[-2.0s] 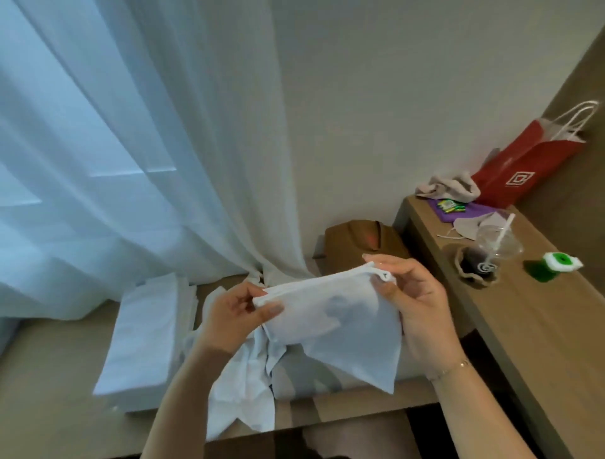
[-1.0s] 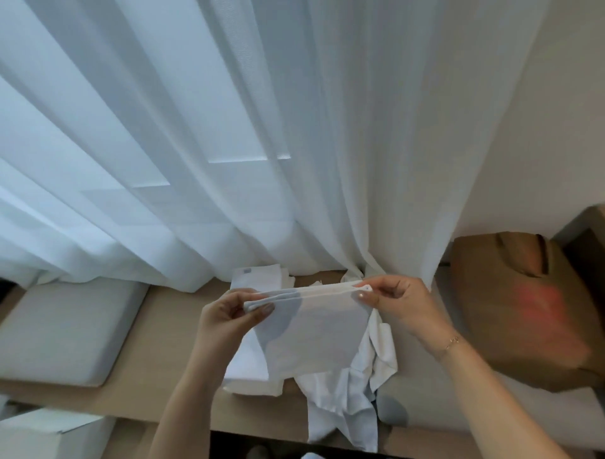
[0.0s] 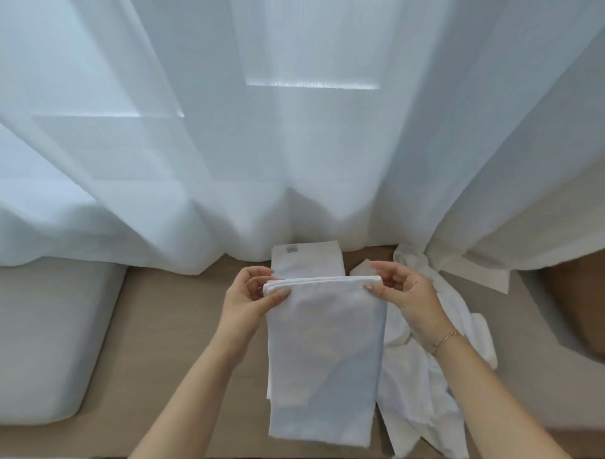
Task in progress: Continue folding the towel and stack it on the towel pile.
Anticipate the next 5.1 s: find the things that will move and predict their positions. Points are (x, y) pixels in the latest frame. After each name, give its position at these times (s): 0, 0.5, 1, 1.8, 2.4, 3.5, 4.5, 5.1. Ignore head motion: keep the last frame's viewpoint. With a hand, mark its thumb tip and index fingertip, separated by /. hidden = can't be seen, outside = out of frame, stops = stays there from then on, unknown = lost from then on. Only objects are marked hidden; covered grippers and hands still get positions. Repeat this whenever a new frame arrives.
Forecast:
folded white towel: (324, 358) (313, 325) (311, 310) (313, 313) (308, 309) (304, 294) stops
crumpled white towel: (454, 312) (454, 312) (454, 312) (454, 312) (454, 312) (454, 312) (437, 316) (462, 308)
left hand: (290, 291)/(274, 276) (285, 265)/(278, 265) (280, 249)/(280, 257) (293, 343)/(283, 333) (286, 356)/(273, 350) (305, 357)/(301, 331) (446, 319)/(434, 322) (453, 272)/(447, 274)
right hand: (366, 287)/(368, 265) (329, 267)/(334, 268) (325, 245)/(322, 250) (340, 324)/(337, 329) (338, 337)/(344, 345) (322, 358)/(334, 333) (477, 342)/(479, 328) (510, 318)/(505, 315)

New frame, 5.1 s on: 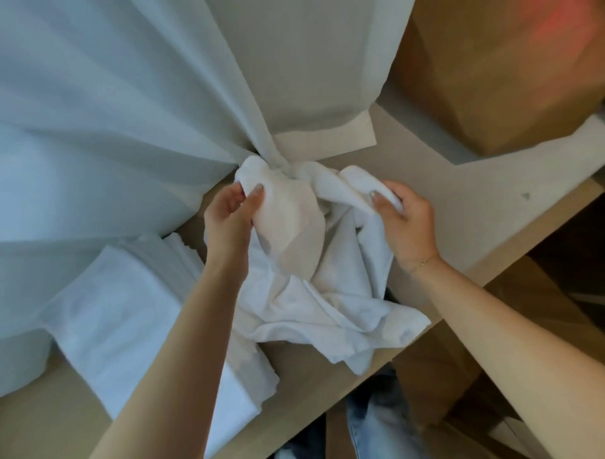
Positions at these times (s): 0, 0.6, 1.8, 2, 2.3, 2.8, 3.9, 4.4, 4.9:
white towel with label: (302, 312) (317, 278) hidden hidden hidden hidden hidden hidden hidden
crumpled white towel: (317, 218) (368, 140) (409, 134) (409, 134) (409, 134) (409, 134) (409, 134) (409, 134) hidden
left hand: (262, 187)/(260, 192) (288, 279)/(276, 268) unknown
right hand: (376, 194)/(371, 189) (399, 192)/(431, 163) outside/(318, 367) unknown

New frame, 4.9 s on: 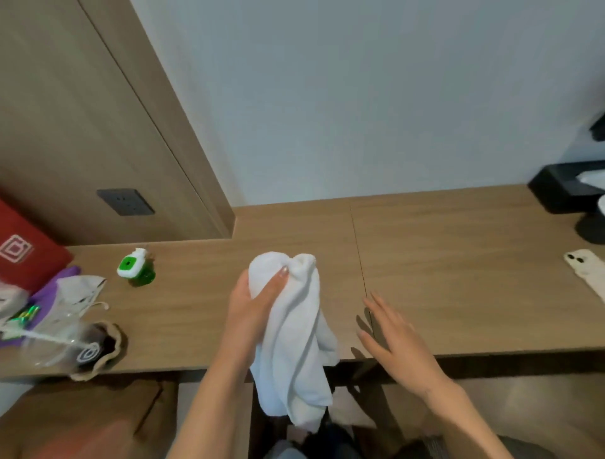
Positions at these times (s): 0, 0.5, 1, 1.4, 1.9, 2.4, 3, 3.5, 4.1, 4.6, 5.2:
white towel with label: (291, 336) (329, 259) (417, 224) (429, 225) (415, 223) (421, 215) (456, 193) (440, 179) (420, 229) (500, 304) (475, 297)
left hand: (287, 267)/(277, 262) (327, 182)/(331, 189) (398, 160)/(399, 172) (424, 249)/(409, 246) (399, 256)/(395, 252) (414, 239)/(401, 226) (410, 178)/(411, 186) (405, 185)/(404, 183) (415, 235)/(409, 235) (442, 301)/(438, 299) (520, 264)/(521, 250)
right hand: (356, 331)/(362, 292) (356, 264)/(355, 257) (468, 210)/(465, 219) (496, 229)/(497, 220) (467, 255)/(464, 229) (502, 239)/(495, 233) (542, 180)/(539, 188) (538, 179)/(533, 180) (491, 228)/(497, 228) (583, 304)/(593, 308) (599, 289)/(589, 274)

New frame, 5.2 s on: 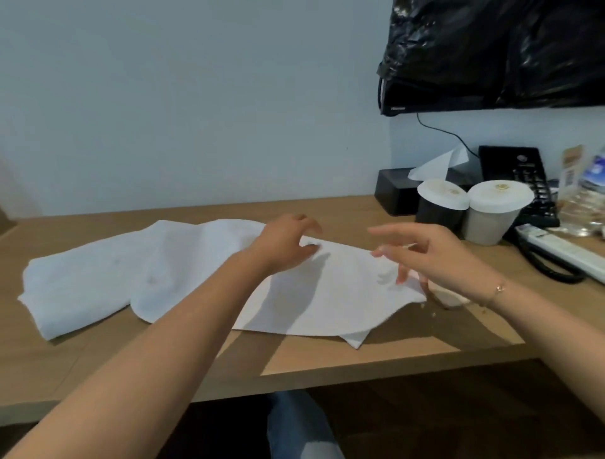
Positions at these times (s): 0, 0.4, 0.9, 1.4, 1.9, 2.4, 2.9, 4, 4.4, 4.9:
white towel with label: (222, 274) (246, 277) (201, 240) (236, 256) (279, 235) (303, 254) (292, 260) (243, 252) (234, 250) (185, 272)
left hand: (317, 244)/(321, 230) (298, 256)/(296, 241) (262, 247)/(271, 236) (308, 224)/(305, 224) (324, 178)/(315, 180) (325, 180)/(321, 183) (353, 239)/(351, 226) (68, 292)/(42, 275) (64, 280)/(56, 264) outside
right hand: (380, 249)/(368, 232) (362, 269)/(367, 253) (373, 236)/(363, 231) (368, 262)/(364, 268) (396, 267)/(387, 246) (409, 242)/(389, 239) (390, 256)/(381, 236) (127, 306)/(131, 266) (149, 276)/(153, 274) (67, 334)/(69, 331)

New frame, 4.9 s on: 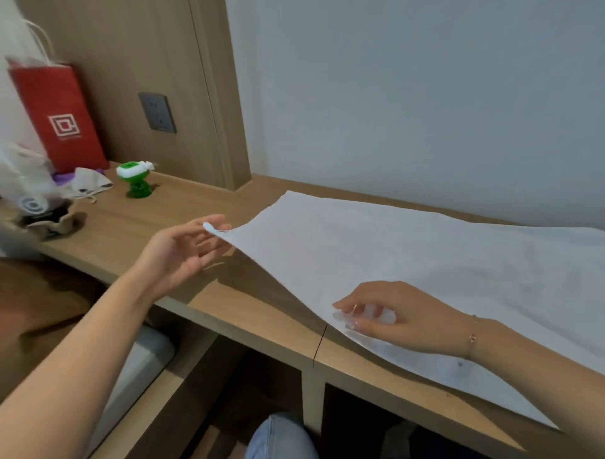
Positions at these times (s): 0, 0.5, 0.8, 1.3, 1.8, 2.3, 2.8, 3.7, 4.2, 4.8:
white towel with label: (444, 289) (429, 296) (385, 289) (385, 289) (385, 289) (385, 289) (385, 289) (385, 289) (422, 279) (411, 282)
left hand: (206, 228)/(224, 220) (205, 269)/(213, 257) (261, 247)/(257, 232) (249, 248)/(239, 229) (301, 205)/(292, 193) (284, 197)/(274, 186) (356, 207)/(349, 200) (495, 246)/(484, 227) (493, 247)/(483, 226) (484, 242)/(482, 228)
right hand: (347, 316)/(334, 307) (338, 321)/(321, 288) (324, 256)/(317, 230) (325, 239)/(317, 217) (363, 233)/(365, 212) (391, 226)/(403, 209) (399, 223)/(401, 211) (523, 259)/(531, 241) (571, 262)/(580, 257) (543, 277)/(550, 260)

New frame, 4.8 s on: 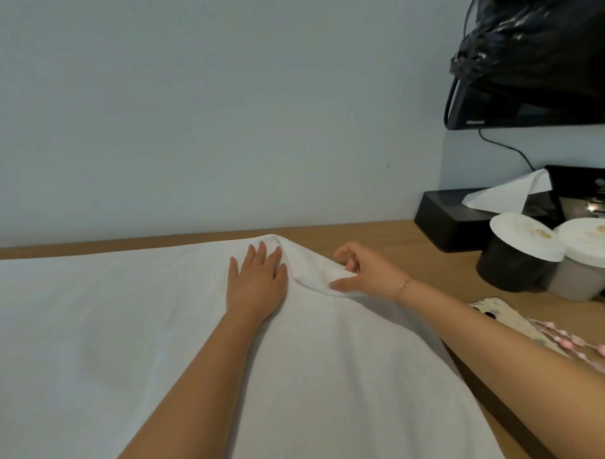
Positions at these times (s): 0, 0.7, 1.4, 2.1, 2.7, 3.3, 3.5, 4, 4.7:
white towel with label: (199, 350) (180, 357) stops
left hand: (278, 262)/(277, 244) (278, 263)/(276, 244) (269, 306)/(263, 279) (287, 363)/(280, 318) (282, 431)/(283, 369) (37, 448)/(46, 387) outside outside/(9, 353) outside
right hand: (328, 285)/(332, 264) (302, 262)/(309, 239) (307, 318)/(313, 283) (376, 374)/(379, 309) (407, 383)/(401, 329) (184, 421)/(209, 348) (187, 419)/(211, 348) (32, 437)/(66, 365) (23, 339)/(56, 289)

